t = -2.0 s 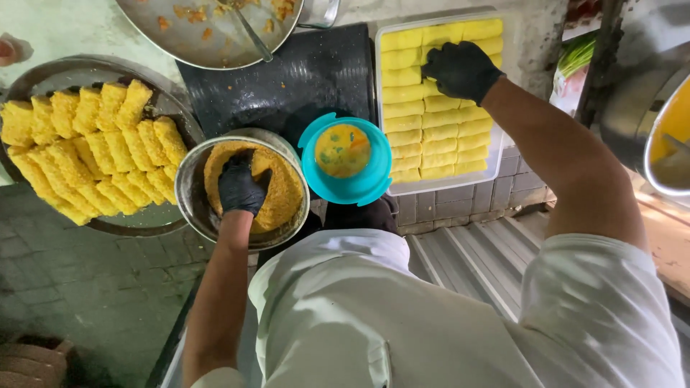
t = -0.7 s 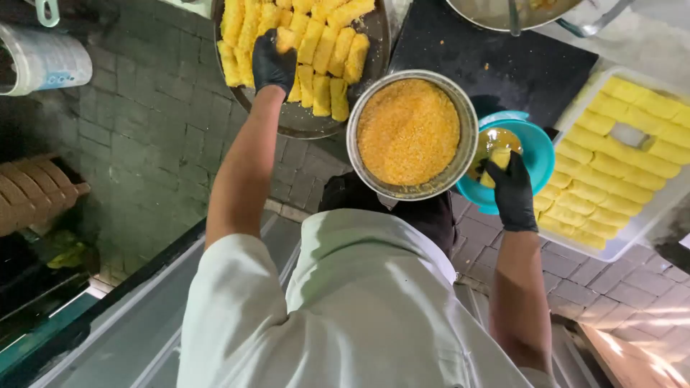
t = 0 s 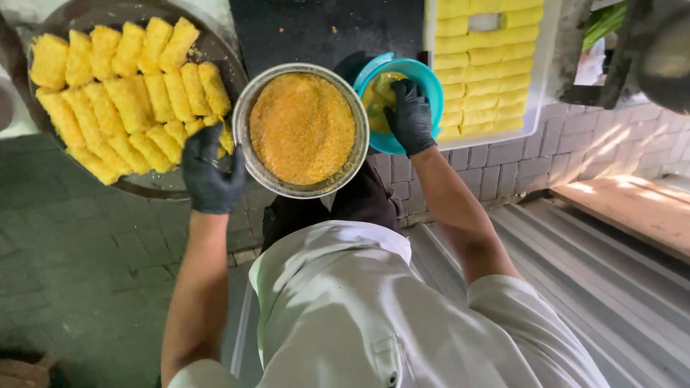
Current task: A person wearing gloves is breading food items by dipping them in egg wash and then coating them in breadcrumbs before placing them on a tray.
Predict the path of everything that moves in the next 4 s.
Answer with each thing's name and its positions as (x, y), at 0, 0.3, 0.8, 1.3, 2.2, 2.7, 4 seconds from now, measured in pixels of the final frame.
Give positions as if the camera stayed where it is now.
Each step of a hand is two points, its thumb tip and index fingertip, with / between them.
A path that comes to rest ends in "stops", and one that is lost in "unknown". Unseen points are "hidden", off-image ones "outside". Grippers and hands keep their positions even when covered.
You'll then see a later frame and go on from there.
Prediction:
yellow roll: (388, 94) (392, 98) (394, 105) (395, 113) (316, 157) hidden hidden
yellow roll: (486, 40) (486, 40) (486, 40) (486, 40) (486, 40) (484, 43) (536, 43)
left hand: (237, 144)/(220, 122) (311, 162)/(309, 141) (309, 158)/(308, 142) (313, 144)/(310, 128) (339, 112)/(333, 103) (334, 163)/(336, 135) (315, 124)/(298, 95)
right hand: (385, 112)/(392, 90) (388, 99)/(391, 86) (382, 114)/(387, 107) (386, 130)/(383, 101) (405, 160)/(395, 155) (479, 55)/(482, 27) (552, 35)/(542, 22)

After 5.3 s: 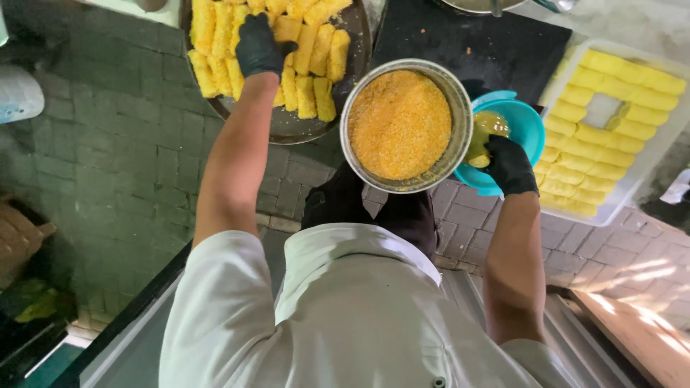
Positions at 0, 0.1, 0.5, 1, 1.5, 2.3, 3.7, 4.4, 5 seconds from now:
yellow roll: (270, 24) (272, 28) (282, 47) stops
yellow roll: (482, 154) (480, 156) (491, 154) (503, 162) (397, 156) hidden (396, 116) (304, 39) (298, 51)
yellow roll: (594, 135) (594, 135) (594, 135) (594, 135) (594, 135) (594, 138) (482, 136) (474, 159) (493, 154)
left hand: (297, 45)/(262, 15) (296, 43)/(262, 17) (413, 138)/(416, 124) (418, 108)/(422, 89) (443, 132)/(433, 121) (419, 163)/(419, 129) (407, 117)/(396, 95) (314, 51)/(287, 25) (408, 119)/(407, 108)
right hand: (484, 144)/(481, 138) (481, 145)/(478, 142) (486, 167)/(497, 141) (506, 169)/(526, 149) (464, 202)/(463, 194) (586, 152)/(583, 122) (471, 149)/(490, 132) (476, 149)/(469, 150) (482, 150)/(488, 131)

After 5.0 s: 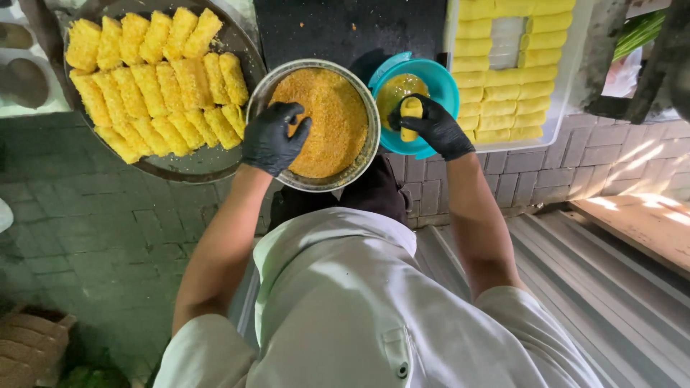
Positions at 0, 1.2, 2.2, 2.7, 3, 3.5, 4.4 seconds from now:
yellow roll: (410, 119) hidden hidden hidden (327, 125) (206, 79) (210, 72)
yellow roll: (503, 78) (503, 78) (506, 86) (436, 109) (399, 94) (399, 98) (404, 92)
left hand: (309, 119)/(302, 109) (346, 132)/(349, 129) (355, 115)/(343, 117) (330, 130)/(321, 107) (336, 127)/(325, 113) (212, 80)/(184, 64) (214, 88)/(211, 76)
right hand: (398, 120)/(398, 99) (429, 146)/(419, 149) (504, 94)/(497, 75) (428, 99)/(434, 81) (400, 106)/(405, 88) (398, 107)/(408, 86) (404, 104)/(411, 83)

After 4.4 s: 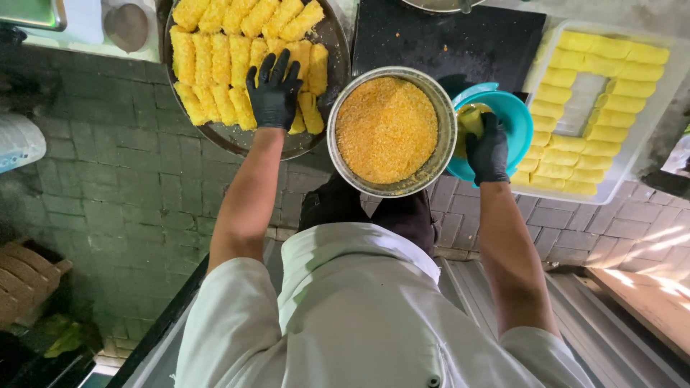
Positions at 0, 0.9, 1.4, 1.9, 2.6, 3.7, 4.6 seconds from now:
yellow roll: (473, 122) (497, 148) (474, 134) (469, 141) (456, 133) (388, 151) hidden
left hand: (298, 77)/(299, 65) (363, 102)/(363, 85) (401, 124)/(404, 116) (395, 125)/(398, 120) (397, 138)/(397, 136) (402, 96)/(400, 82) (388, 176)/(412, 155)
right hand: (470, 132)/(482, 114) (509, 171)/(500, 137) (470, 135)/(475, 118) (486, 135)/(492, 118) (459, 143)/(456, 122) (410, 153)/(403, 139) (588, 147)/(590, 129)

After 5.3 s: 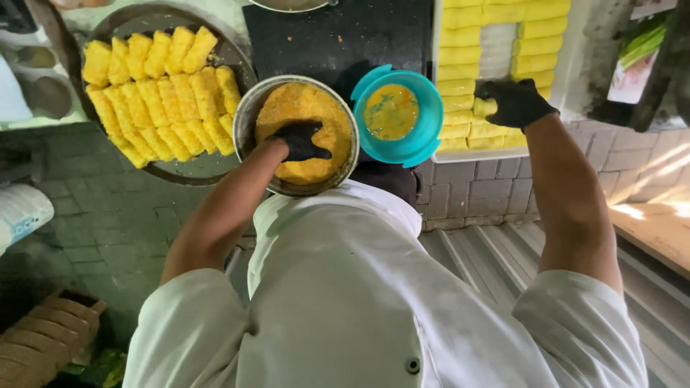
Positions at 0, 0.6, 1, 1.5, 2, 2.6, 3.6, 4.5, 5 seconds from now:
yellow roll: hidden hidden hidden (237, 126) (152, 143) (119, 131) (121, 131) (128, 145) (128, 145)
yellow roll: (486, 106) (443, 135) (386, 107) (379, 100) (382, 96) (385, 87) (380, 87) (385, 105) (387, 122)
left hand: (334, 153)/(321, 123) (309, 147)/(301, 102) (308, 118)/(301, 96) (249, 126)/(239, 110) (151, 132)/(141, 131) (127, 123)/(118, 125) (139, 126)/(109, 129) (173, 142)/(150, 132) (279, 138)/(276, 121)
right hand: (488, 116)/(476, 92) (436, 141)/(432, 121) (388, 119)/(397, 96) (381, 114)/(384, 92) (384, 105)/(385, 98) (381, 99)/(378, 97) (374, 106)/(380, 88) (387, 116)/(391, 98) (389, 122)/(391, 118)

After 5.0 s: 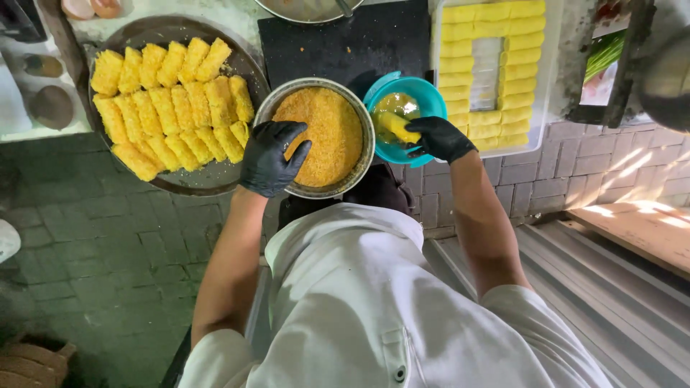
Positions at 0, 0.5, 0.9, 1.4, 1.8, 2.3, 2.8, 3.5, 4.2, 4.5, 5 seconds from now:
yellow roll: (400, 128) (388, 127) (407, 135) (327, 163) (329, 151) (331, 138) (333, 126) (201, 135) (144, 147) (153, 155) (153, 155)
yellow roll: (485, 119) (485, 119) (485, 119) (485, 119) (487, 119) (489, 120) (508, 102) (452, 100) (392, 98) (395, 110) hidden
left hand: (310, 141)/(307, 125) (323, 139)/(319, 124) (317, 123)/(310, 99) (348, 116)/(345, 107) (341, 181)/(360, 152) (358, 155)/(342, 132) (334, 138)/(323, 110) (212, 140)/(192, 136) (161, 147)/(128, 153) (222, 159)/(211, 148) (344, 133)/(340, 121)
right hand: (401, 128)/(402, 126) (376, 133)/(379, 114) (409, 139)/(411, 124) (372, 167)/(371, 163) (475, 124)/(478, 120) (484, 133)/(478, 110) (503, 105)/(511, 89) (388, 108)/(384, 112) (390, 106)/(386, 105) (400, 115)/(403, 100) (389, 127)/(391, 120)

